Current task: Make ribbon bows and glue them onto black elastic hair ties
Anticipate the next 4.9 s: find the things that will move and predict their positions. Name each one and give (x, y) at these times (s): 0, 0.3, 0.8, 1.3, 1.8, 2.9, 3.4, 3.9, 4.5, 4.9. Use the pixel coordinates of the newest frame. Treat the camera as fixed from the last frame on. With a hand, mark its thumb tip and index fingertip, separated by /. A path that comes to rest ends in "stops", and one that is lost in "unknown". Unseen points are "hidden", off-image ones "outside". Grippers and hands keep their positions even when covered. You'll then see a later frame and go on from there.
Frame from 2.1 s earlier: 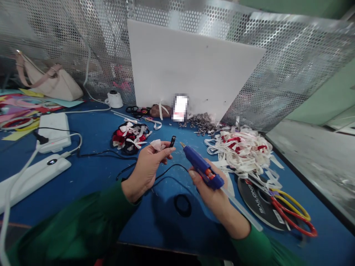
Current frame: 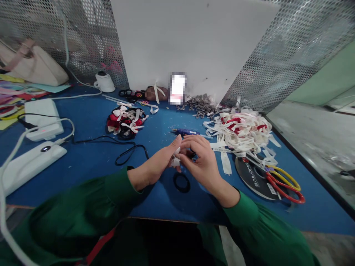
white ribbon bow: (176, 157) (181, 152) (185, 143) (186, 144) (190, 144) (190, 144) (188, 145) (189, 145) (188, 148) (187, 148)
left hand: (185, 135)/(189, 156) (174, 128)/(188, 152) (185, 145)/(185, 135) (186, 147)/(186, 135) (187, 144)/(187, 139) (190, 150)/(191, 147) (187, 150)/(188, 150) (186, 148)/(187, 151) (190, 152)/(188, 152) (187, 151)/(187, 153)
right hand: (178, 152)/(180, 152) (187, 150)/(188, 153) (189, 154)/(179, 155) (192, 139)/(194, 139) (194, 140)/(196, 144) (191, 142)/(195, 146) (188, 144)/(192, 146) (188, 143)/(191, 146) (189, 142)/(191, 146) (186, 144)/(188, 148)

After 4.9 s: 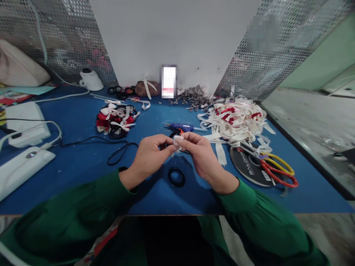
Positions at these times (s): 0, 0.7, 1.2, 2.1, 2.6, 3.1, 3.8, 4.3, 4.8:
white ribbon bow: (178, 143) (177, 144) (178, 143) (170, 140) (170, 141) (172, 140) stops
black elastic hair tie: (172, 137) (172, 138) (174, 136) hidden hidden hidden hidden (180, 139) (179, 141)
left hand: (179, 145)/(179, 147) (181, 146)/(178, 151) (177, 147)/(176, 146) (176, 140)/(171, 147) (176, 141)/(170, 149) (174, 133)/(168, 146) (176, 138)/(170, 148) (179, 138)/(174, 146) (178, 139)/(174, 147)

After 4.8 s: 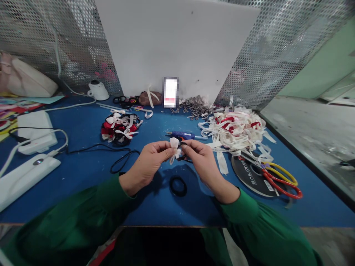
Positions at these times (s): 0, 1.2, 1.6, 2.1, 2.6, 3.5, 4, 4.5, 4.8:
right hand: (181, 145)/(179, 149) (179, 147)/(177, 151) (180, 146)/(179, 151) (178, 148)/(178, 153) (183, 144)/(181, 137) (179, 147)/(181, 151) stops

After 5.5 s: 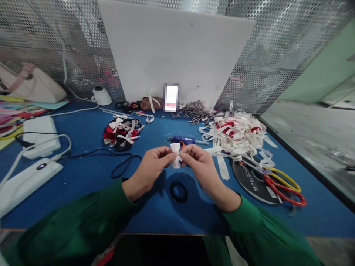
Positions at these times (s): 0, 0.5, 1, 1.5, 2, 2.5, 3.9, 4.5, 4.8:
left hand: (181, 152)/(176, 159) (182, 153)/(178, 163) (183, 159)/(179, 164) (184, 160)/(177, 165) (176, 146)/(178, 161) (185, 160)/(177, 166) (187, 162)/(184, 167) (186, 160)/(180, 166) (182, 151)/(181, 165)
right hand: (180, 152)/(182, 157) (184, 154)/(177, 152) (184, 155)/(177, 152) (183, 155)/(176, 153) (183, 155)/(177, 152) (182, 156)/(175, 154) (185, 155)/(177, 152) stops

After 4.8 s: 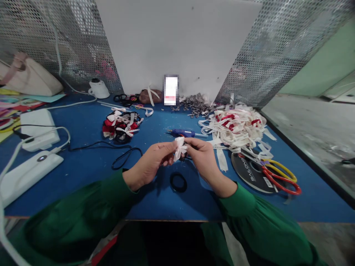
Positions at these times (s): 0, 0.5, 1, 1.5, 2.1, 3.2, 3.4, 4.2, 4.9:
blue hot glue gun: (183, 134) (183, 134) (183, 134) (183, 134) (183, 134) (187, 137) (188, 136) (198, 126) (192, 139)
white ribbon bow: (180, 149) (133, 107) (117, 119) (120, 122) stops
black elastic hair tie: (178, 183) (178, 183) (178, 183) (179, 181) (181, 154) (166, 142) (165, 142) (165, 134) (161, 128)
left hand: (181, 143)/(180, 156) (135, 113)/(134, 114) (111, 119)/(114, 116) (173, 143)/(172, 145) (179, 143)/(176, 155) (168, 138)/(169, 141) (169, 138)/(169, 142) (169, 133)/(168, 135) (167, 133)/(167, 125)
right hand: (182, 146)/(177, 143) (179, 147)/(177, 140) (180, 145)/(178, 141) (175, 175)/(175, 172) (184, 145)/(181, 147) (190, 142)/(193, 147) (192, 141)/(193, 145) (196, 134)/(191, 132) (184, 147)/(185, 146)

